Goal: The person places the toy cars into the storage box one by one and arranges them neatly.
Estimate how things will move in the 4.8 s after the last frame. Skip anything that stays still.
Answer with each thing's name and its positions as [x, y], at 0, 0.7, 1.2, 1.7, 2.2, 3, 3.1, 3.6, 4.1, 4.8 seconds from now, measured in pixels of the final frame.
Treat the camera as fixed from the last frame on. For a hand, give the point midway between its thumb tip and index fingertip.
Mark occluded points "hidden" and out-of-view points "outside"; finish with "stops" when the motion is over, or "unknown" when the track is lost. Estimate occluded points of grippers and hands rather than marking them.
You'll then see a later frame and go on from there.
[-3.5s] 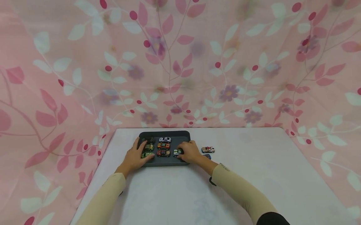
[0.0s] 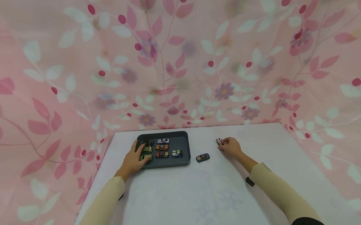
white and red toy car: [221, 142] [200, 135] [181, 138] [176, 144] stops
right hand: [221, 144] [200, 138] [180, 140] [175, 144] [175, 145] [178, 137] [180, 131] [198, 134] [210, 144] [198, 157]

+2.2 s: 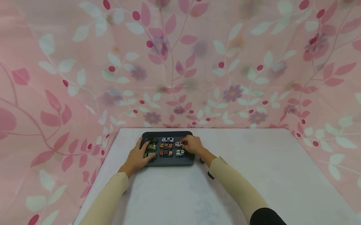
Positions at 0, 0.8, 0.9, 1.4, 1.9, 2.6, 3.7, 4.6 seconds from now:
dark blue and orange toy car: [202, 160] [202, 160] [202, 160] [202, 160] [202, 160] [205, 160] [215, 153] hidden
right hand: [180, 145] [184, 136] [186, 131] [203, 135] [215, 145] [202, 158] [214, 156] unknown

